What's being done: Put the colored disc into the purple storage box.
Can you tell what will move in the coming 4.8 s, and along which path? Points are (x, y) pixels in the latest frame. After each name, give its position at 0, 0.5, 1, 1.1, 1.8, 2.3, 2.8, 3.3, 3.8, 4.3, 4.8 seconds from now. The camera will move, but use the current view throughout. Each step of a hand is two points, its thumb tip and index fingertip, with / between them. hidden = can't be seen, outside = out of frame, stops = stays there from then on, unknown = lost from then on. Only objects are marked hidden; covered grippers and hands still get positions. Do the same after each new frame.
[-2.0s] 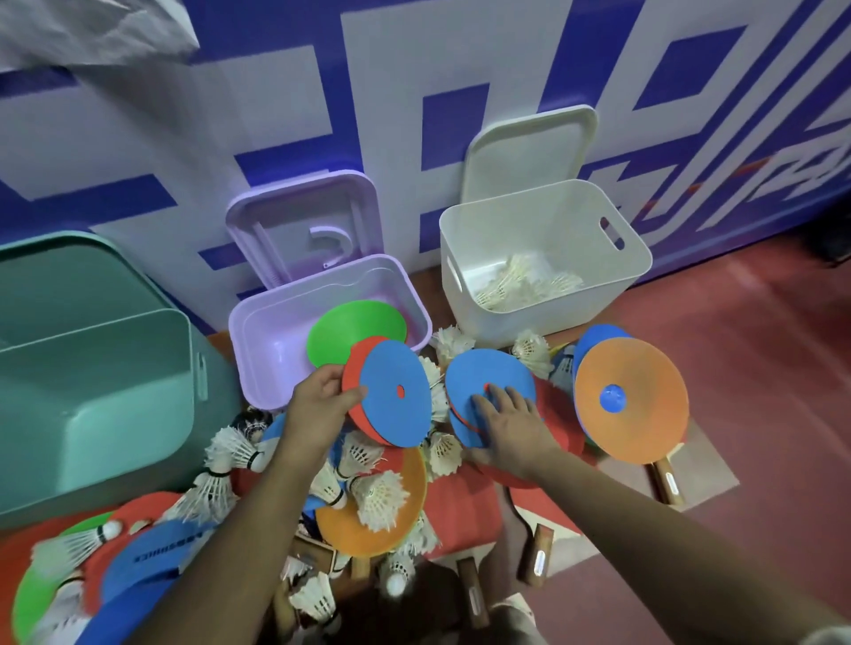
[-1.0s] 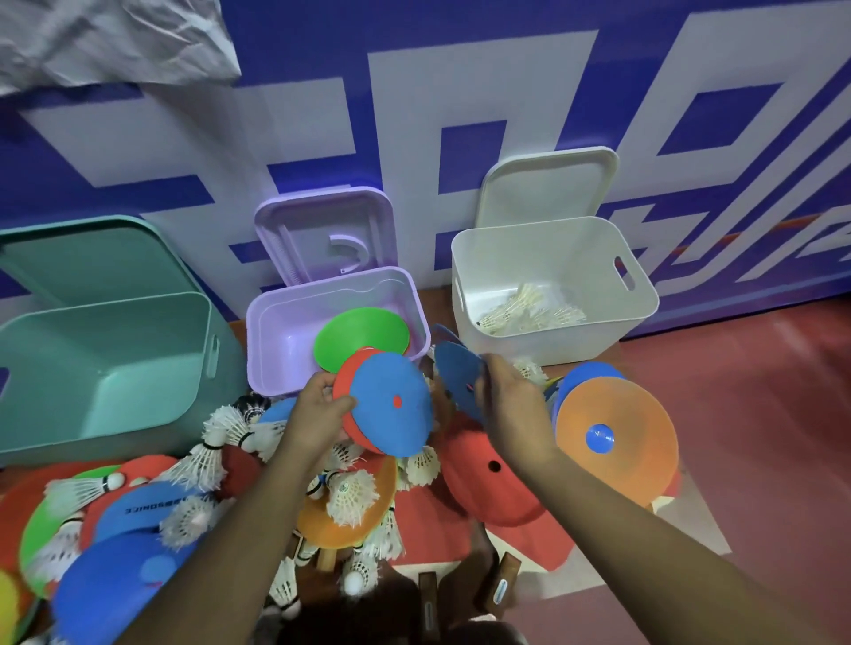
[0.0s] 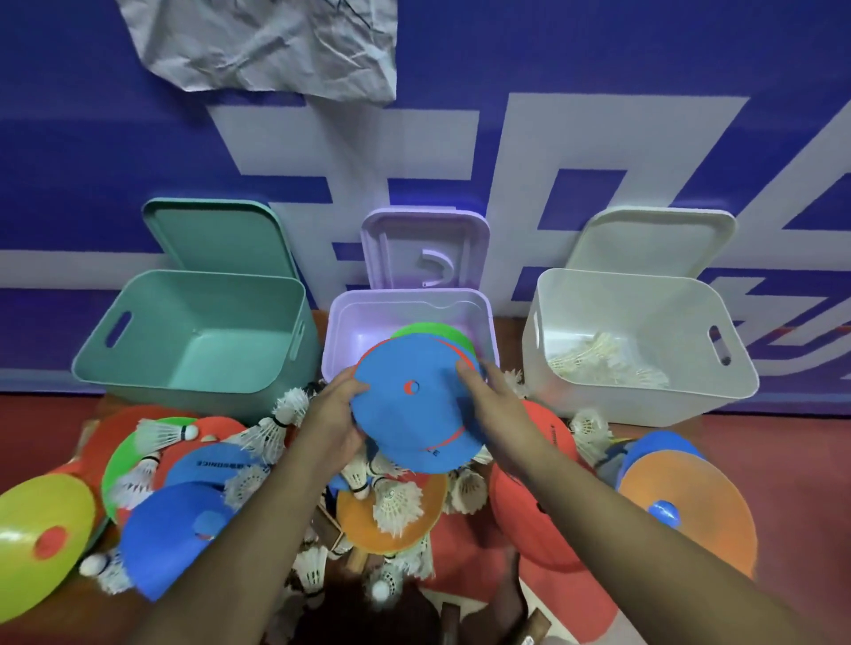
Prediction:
stack of blue and red flat discs: (412, 391) (372, 347) (366, 353) (370, 356) (384, 356) (392, 365) (392, 359) stops
small bunch of blue flat discs: (419, 406) (375, 357) (368, 356) (373, 358) (387, 357) (394, 364) (393, 358) stops
green saucer cone disc: (436, 334) (436, 334) (427, 358) (430, 359) (443, 343) (448, 343) (457, 347) stops
white feather shuttlecock: hidden (350, 466) (350, 466) (350, 466) (350, 466) (350, 466) (350, 466) (357, 462) (348, 427) (345, 428) (338, 423)
white feather shuttlecock: (398, 507) (398, 507) (398, 507) (398, 507) (398, 507) (398, 507) (398, 507) (398, 507) (400, 487) (403, 397) (346, 412)
left hand: (372, 385)/(382, 368) (344, 335)/(339, 313) (344, 332)/(335, 312) (349, 332)/(341, 315) (364, 342)/(354, 327) (375, 356)/(356, 334) (375, 347)/(377, 338) (354, 473)/(350, 454) (340, 439)/(344, 433) (350, 454)/(342, 407) (333, 453)/(334, 410)
right hand: (453, 360)/(456, 361) (406, 340)/(414, 337) (434, 365)/(468, 349) (434, 366)/(470, 357) (475, 342)/(477, 335) (476, 336)/(478, 318) (473, 354)/(484, 339) (406, 484)/(409, 463) (421, 467)/(415, 467) (417, 399)/(420, 397) (363, 396)/(363, 390)

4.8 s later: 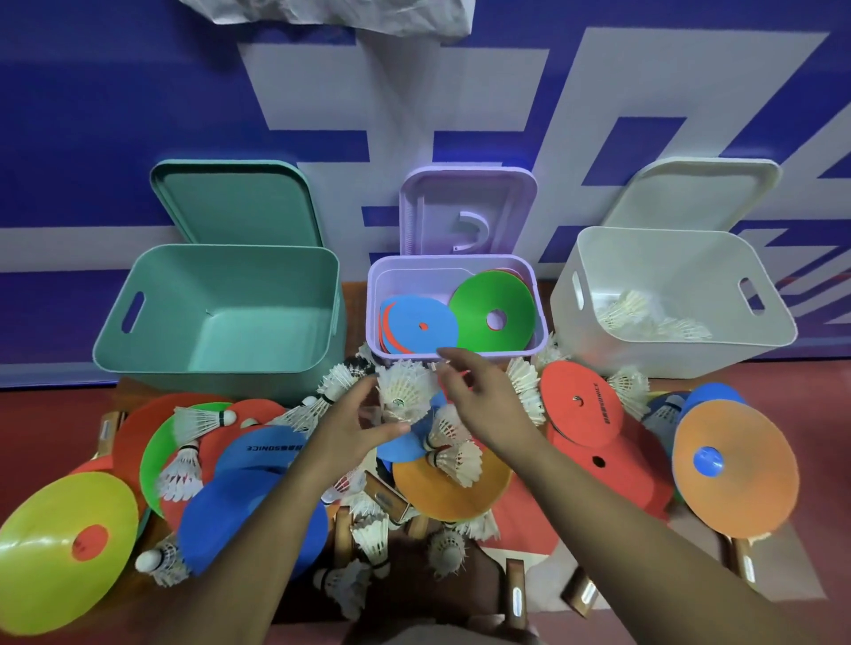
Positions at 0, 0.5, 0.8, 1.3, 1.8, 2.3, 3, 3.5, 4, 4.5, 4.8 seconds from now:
orange and blue saucer cone discs: (734, 465) (734, 465) (734, 465) (734, 465) (734, 465) (734, 465) (734, 465) (734, 465) (722, 462) (720, 443) (695, 406)
white feather shuttlecock: (403, 396) (397, 410) (401, 408) (414, 410) (472, 394) (587, 361) (655, 286) (663, 310) hidden hidden hidden
white feather shuttlecock: (408, 384) (404, 402) (410, 402) (424, 404) (480, 388) (588, 353) (660, 287) hidden hidden hidden hidden
pair of white feather shuttlecocks: (453, 446) (448, 449) (479, 410) (455, 386) (537, 343) (707, 280) (699, 285) (699, 300) hidden hidden hidden
left hand: (408, 427)/(401, 384) (401, 441)/(385, 395) (401, 438)/(391, 396) (423, 437)/(414, 392) (471, 430)/(465, 382) (595, 395)/(576, 354) (662, 302)/(652, 269) (649, 313)/(648, 299) (699, 433)/(676, 426) (672, 407)/(667, 399) (633, 384)/(644, 376)
right hand: (439, 366)/(433, 360) (472, 450)/(460, 444) (491, 410)/(491, 410) (452, 391)/(459, 381) (536, 351)/(550, 327) (718, 295)/(725, 283) (728, 286)/(724, 284) (735, 312)/(722, 301) (743, 434)/(741, 415) (768, 420)/(763, 415) (733, 363)/(748, 373)

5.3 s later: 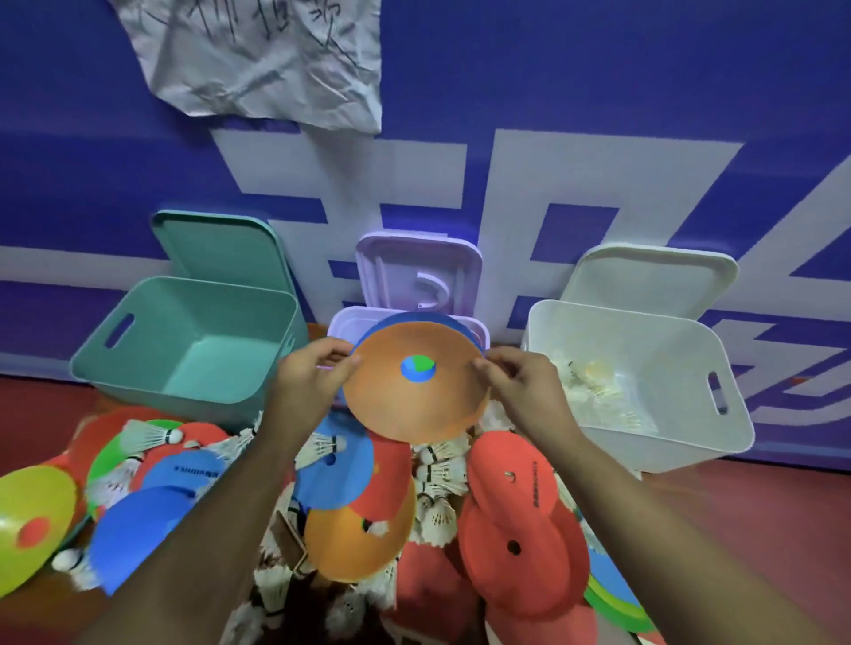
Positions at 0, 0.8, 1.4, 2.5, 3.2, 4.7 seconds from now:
orange and blue saucer cone discs: (416, 376) (414, 332) (422, 353) (452, 373) stops
left hand: (356, 361)/(355, 358) (383, 336)/(385, 343) (381, 370)/(385, 359) (455, 462)/(458, 458) (476, 523)/(478, 505) (480, 469)/(477, 448)
right hand: (479, 363)/(475, 368) (433, 349)/(435, 331) (464, 345)/(469, 352) (551, 492)/(559, 486) (562, 533)/(571, 521) (587, 484)/(589, 489)

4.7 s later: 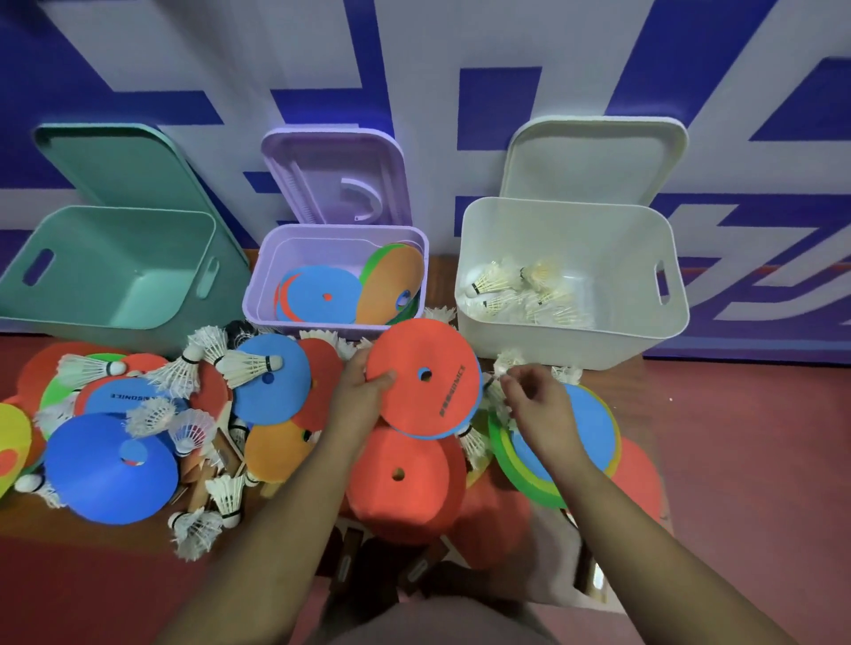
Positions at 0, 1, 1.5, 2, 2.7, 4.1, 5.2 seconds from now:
red flat disc stacked on a blue one: (424, 378) (470, 404) (469, 396) (462, 391) (390, 368) (279, 296) (279, 296)
blue flat disc with black lettering: (580, 432) (560, 431) (558, 433) (566, 418) (444, 368) (320, 298) (320, 298)
stack of white shuttlecocks: (247, 367) (247, 367) (247, 367) (247, 367) (247, 367) (260, 358) (315, 350)
white feather shuttlecock: hidden hidden hidden hidden hidden (351, 354) (365, 323)
left hand: (398, 373)/(395, 353) (457, 392)/(460, 373) (454, 384)/(456, 365) (447, 380)/(448, 361) (385, 342)/(400, 332) (257, 389)/(263, 350) (304, 343)/(294, 350)
right hand: (505, 379)/(507, 383) (579, 437)/(607, 410) (579, 420)/(590, 397) (577, 400)/(588, 407) (484, 359)/(485, 356) (290, 364)/(301, 356) (376, 330)/(390, 302)

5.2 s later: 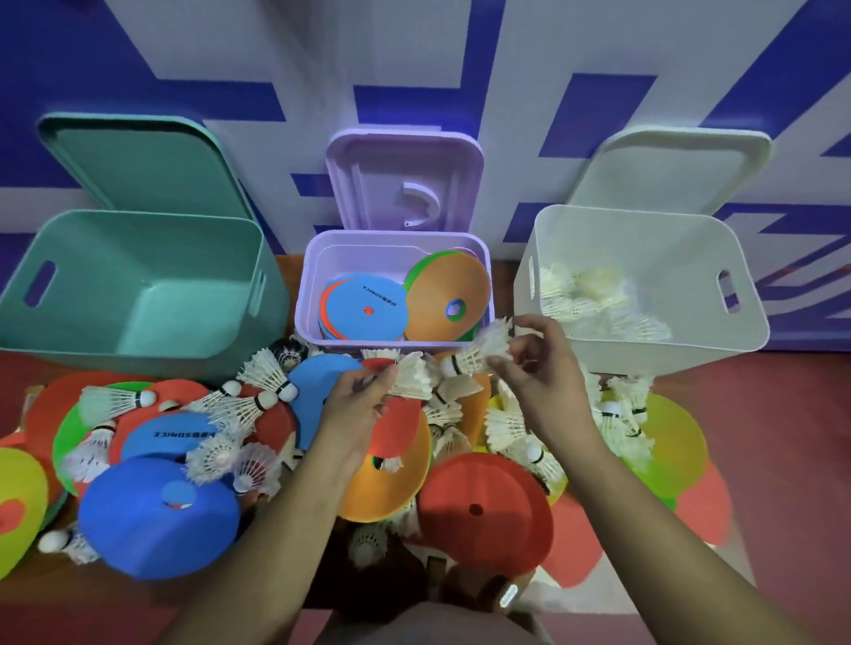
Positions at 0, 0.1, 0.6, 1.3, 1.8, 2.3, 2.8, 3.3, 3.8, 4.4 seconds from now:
stack of white shuttlecocks: (410, 378) (442, 379) (484, 381) (477, 392) (495, 385) (478, 400) (494, 413) (477, 392) (484, 397) (484, 391)
white feather shuttlecock: (479, 350) (473, 357) (494, 367) (490, 380) (511, 373) (496, 394) hidden hidden hidden hidden
white feather shuttlecock: hidden hidden (528, 431) (516, 431) (570, 400) (615, 405) (538, 421) (512, 383) stops
white feather shuttlecock: hidden hidden hidden hidden hidden hidden hidden (541, 467) (537, 464) (581, 410)
left hand: (396, 369)/(383, 377) (425, 382)/(412, 385) (497, 421)/(487, 378) (503, 434)/(488, 393) (541, 432)/(514, 390) (513, 449)/(498, 407) (511, 462)/(495, 415) (490, 453)/(478, 405) (485, 453)/(481, 400) (472, 443)/(471, 391)
right hand: (491, 358)/(508, 327) (481, 366)/(490, 344) (573, 399)/(578, 391) (539, 435)/(532, 424) (570, 403)/(567, 386) (587, 403)/(586, 369) (564, 432)/(532, 373) (563, 460)/(596, 478) (558, 475)/(561, 459) (607, 399)/(613, 403)

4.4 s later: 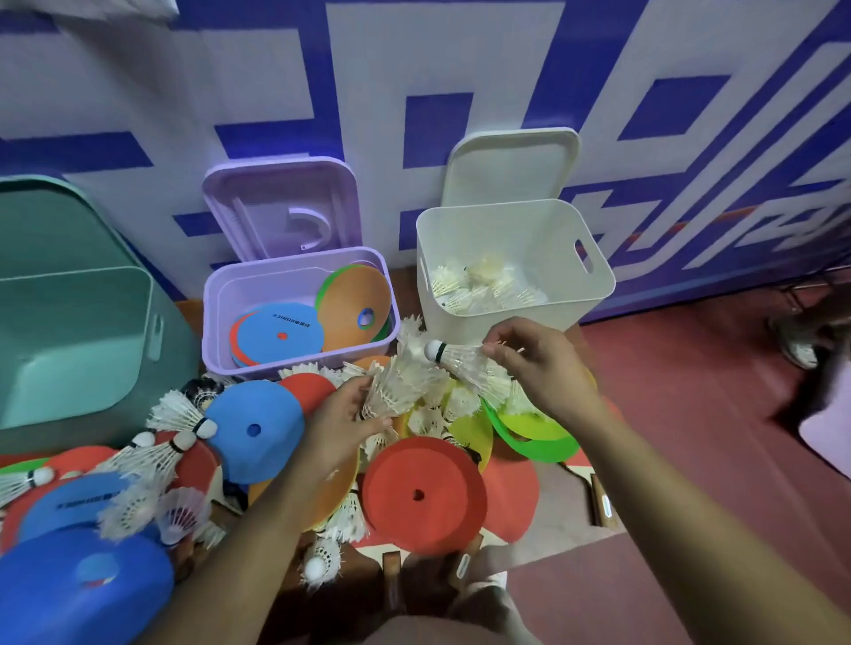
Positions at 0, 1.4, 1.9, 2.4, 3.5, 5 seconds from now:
stack of white shuttlecocks: (402, 382) (475, 286) (467, 275) (467, 275) (467, 275) hidden
white feather shuttlecock: (418, 362) (522, 274) hidden hidden hidden hidden
white feather shuttlecock: (460, 360) (524, 277) hidden hidden hidden hidden
small bunch of white shuttlecocks: hidden (448, 417) (448, 417) (436, 424) (394, 377) (451, 317)
white feather shuttlecock: hidden hidden hidden hidden (444, 418) (503, 259)
left hand: (392, 424)/(384, 379) (486, 290)/(474, 269) (452, 357)/(453, 355) (434, 420)/(435, 417) (410, 396)/(396, 369) (462, 343)/(440, 315)
right hand: (484, 349)/(488, 352) (535, 280)/(532, 273) (526, 312)/(517, 300) (471, 414)/(474, 407) (416, 371)/(413, 368) (494, 266)/(514, 251)

